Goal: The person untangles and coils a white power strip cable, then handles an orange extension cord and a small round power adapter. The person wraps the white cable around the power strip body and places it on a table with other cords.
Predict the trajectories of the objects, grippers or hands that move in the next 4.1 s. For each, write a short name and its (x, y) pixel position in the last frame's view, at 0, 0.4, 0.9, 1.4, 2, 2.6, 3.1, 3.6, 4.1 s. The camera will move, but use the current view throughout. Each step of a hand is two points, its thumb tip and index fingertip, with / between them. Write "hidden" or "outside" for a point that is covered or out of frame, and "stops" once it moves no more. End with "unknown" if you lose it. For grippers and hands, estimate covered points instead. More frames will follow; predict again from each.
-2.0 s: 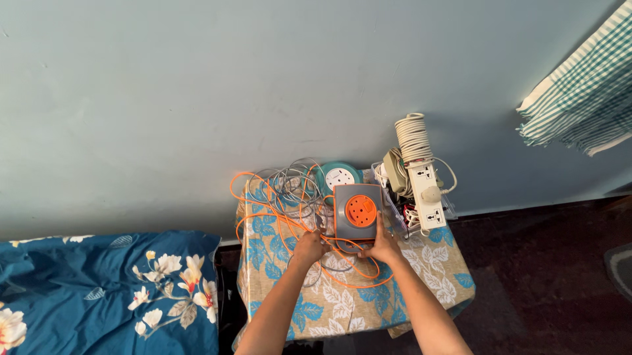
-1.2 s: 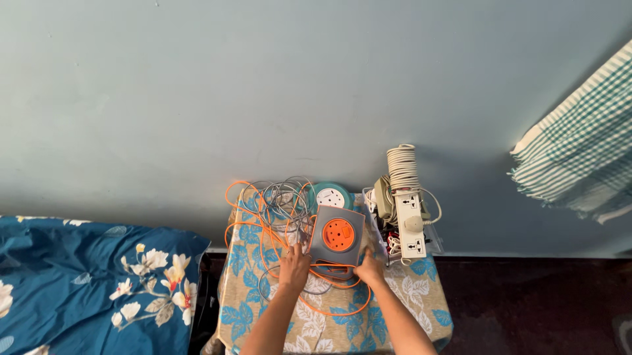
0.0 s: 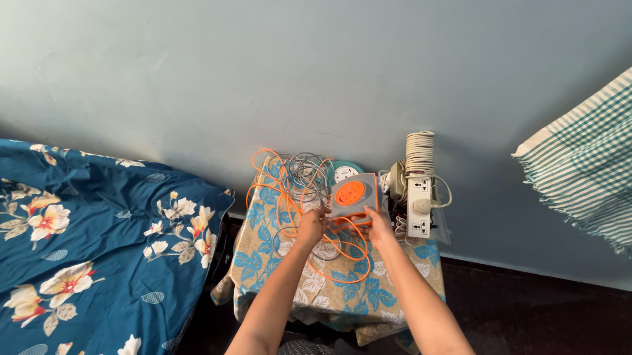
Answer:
grey and orange extension reel: (353, 196) (360, 212) (367, 226) stops
orange extension cord: (306, 217) (305, 217) (295, 210) (291, 201) (301, 199) (334, 194) (352, 206) (361, 206) (358, 213)
thin grey cable: (306, 180) (306, 180) (306, 180) (306, 180) (307, 176) (291, 200) stops
left hand: (329, 220)/(328, 211) (292, 220)/(293, 212) (289, 220)/(291, 212) (283, 234)/(287, 226) (283, 193)/(280, 192) (272, 164)/(252, 163) (337, 203)/(342, 167) (352, 199)/(349, 181) (357, 210)/(361, 198)
right hand: (365, 206)/(357, 212) (373, 232)/(375, 235) (326, 223)/(338, 207) (286, 209)/(304, 201) (310, 203)/(303, 197) (356, 208)/(354, 204) (376, 186)/(377, 194) (394, 191)/(396, 199) (377, 196)/(382, 199)

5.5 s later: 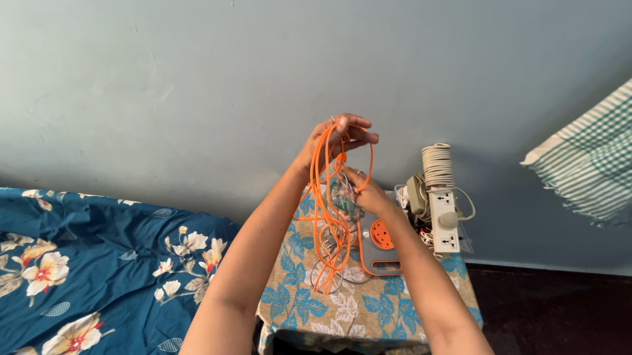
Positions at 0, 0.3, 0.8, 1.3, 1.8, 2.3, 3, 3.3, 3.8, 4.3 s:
grey and orange extension reel: (382, 241) (382, 241) (382, 241) (382, 241) (380, 233) (381, 229) (384, 224) stops
orange extension cord: (331, 202) (301, 192) (294, 201) (320, 222) (342, 237) (360, 246) (345, 265) stops
thin grey cable: (343, 202) (349, 193) (383, 191) (337, 190) (337, 190) (337, 190) (337, 190) (337, 190) (331, 187) (336, 178)
left hand: (343, 118)/(366, 125) (318, 121)/(335, 137) (293, 135)/(300, 146) (331, 165)/(335, 175) (334, 206)/(339, 204) (320, 204)/(320, 196) (313, 269)/(298, 235) (321, 271)/(301, 237) (323, 271)/(303, 237) (326, 266)/(305, 237)
right hand: (342, 194)/(339, 166) (369, 168)/(378, 163) (410, 169)/(414, 170) (387, 195)/(389, 197) (374, 245)/(402, 228) (373, 246)/(403, 230) (345, 249)/(335, 226) (338, 247)/(326, 230) (341, 238)/(334, 229) (352, 180)/(355, 178)

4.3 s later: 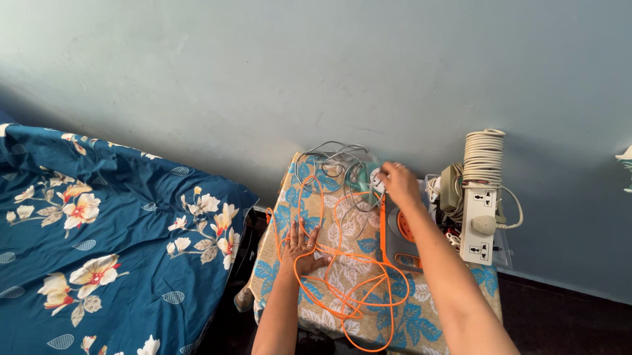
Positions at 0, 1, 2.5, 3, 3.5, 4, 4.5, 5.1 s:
grey and orange extension reel: (403, 232) (403, 232) (403, 232) (394, 241) (385, 251) (443, 220) (578, 217) (488, 252)
orange extension cord: (343, 276) (343, 276) (343, 276) (343, 276) (343, 276) (360, 292) (369, 261) (373, 256)
thin grey cable: (344, 173) (331, 175) (321, 174) (322, 182) stops
left hand: (333, 262)/(317, 226) (332, 265)/(317, 227) (333, 267)/(319, 230) (334, 267)/(318, 229) (332, 260)/(318, 227) (358, 240)/(345, 232) (361, 208)/(365, 194) (381, 225)/(382, 202)
right hand: (377, 174)/(381, 171) (351, 197)/(362, 197) (349, 188)/(360, 197) (391, 210)/(405, 199) (386, 226)/(414, 224) (460, 184)/(485, 175) outside/(604, 174) (533, 220)/(494, 208)

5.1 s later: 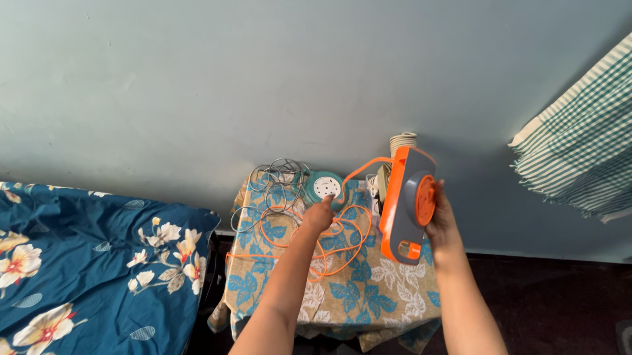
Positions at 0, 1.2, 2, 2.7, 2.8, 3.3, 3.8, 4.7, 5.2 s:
grey and orange extension reel: (409, 203) (372, 258) (372, 263) stops
orange extension cord: (329, 232) (325, 235) (335, 220) (343, 209) (343, 210) (351, 222) (349, 219) (384, 181) (408, 173)
left hand: (335, 213)/(332, 193) (322, 205)/(319, 191) (350, 183)/(349, 175) (307, 196)/(309, 194) (316, 197)/(314, 194) (326, 226)/(333, 217) (323, 217)/(324, 213) (385, 148)/(410, 124) (381, 146)/(390, 129)
right hand: (442, 180)/(416, 178) (359, 251)/(369, 223) (359, 183)/(358, 178) (420, 171)/(412, 173) (421, 171)/(413, 174) (407, 169)/(399, 171) (413, 172)/(404, 175) (366, 188)/(384, 157) (408, 149)/(401, 146)

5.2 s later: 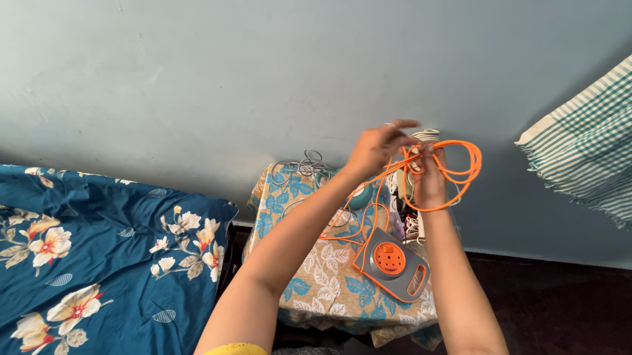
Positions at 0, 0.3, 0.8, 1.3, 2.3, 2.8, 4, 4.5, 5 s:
orange extension cord: (430, 170) (440, 168) (466, 171) (460, 172) (430, 185) (368, 213) (366, 204) (375, 197) (372, 205)
thin grey cable: (304, 173) (304, 173) (304, 173) (304, 173) (304, 173) (304, 173) (308, 165) (315, 170) (317, 163)
left hand: (404, 141)/(415, 124) (370, 198)/(371, 174) (370, 155)/(368, 152) (403, 126)/(396, 127) (369, 123)/(370, 121) (300, 157)/(306, 151) (315, 180)/(305, 168) (320, 202)/(316, 201) (327, 186)/(320, 179)
right hand: (431, 145)/(424, 142) (445, 141)/(433, 145) (483, 146)/(471, 150) (477, 152)/(468, 155) (442, 163)/(435, 167) (389, 196)/(402, 183) (373, 163)/(374, 163) (379, 161)/(374, 157) (372, 159)/(368, 155)

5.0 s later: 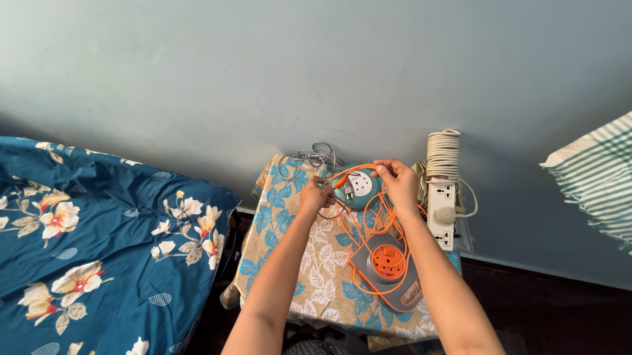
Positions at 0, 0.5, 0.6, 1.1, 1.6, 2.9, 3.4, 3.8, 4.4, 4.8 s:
orange extension cord: (375, 215) (362, 227) (362, 225) (363, 224) (366, 225) (325, 199) (309, 196) (308, 191) (340, 213) (351, 219)
thin grey cable: (316, 170) (321, 165) (321, 164) (326, 162) (328, 162) (339, 168) (346, 171) (346, 168) (331, 161) (331, 161)
left hand: (331, 189)/(325, 180) (336, 184)/(341, 175) (336, 186)/(345, 180) (345, 194)/(342, 177) (354, 203)/(348, 193) (248, 184)/(243, 189) (198, 182)/(208, 189) (200, 170)/(211, 174) (294, 188)/(298, 187) (347, 199)/(333, 184)
right hand: (379, 167)/(376, 163) (345, 171)/(345, 179) (339, 178)/(346, 187) (346, 177)/(345, 184) (350, 179)/(349, 188) (380, 166)/(377, 174) (391, 173)/(390, 178) (389, 177)/(389, 181) (372, 171)/(362, 175) (357, 193)/(343, 182)

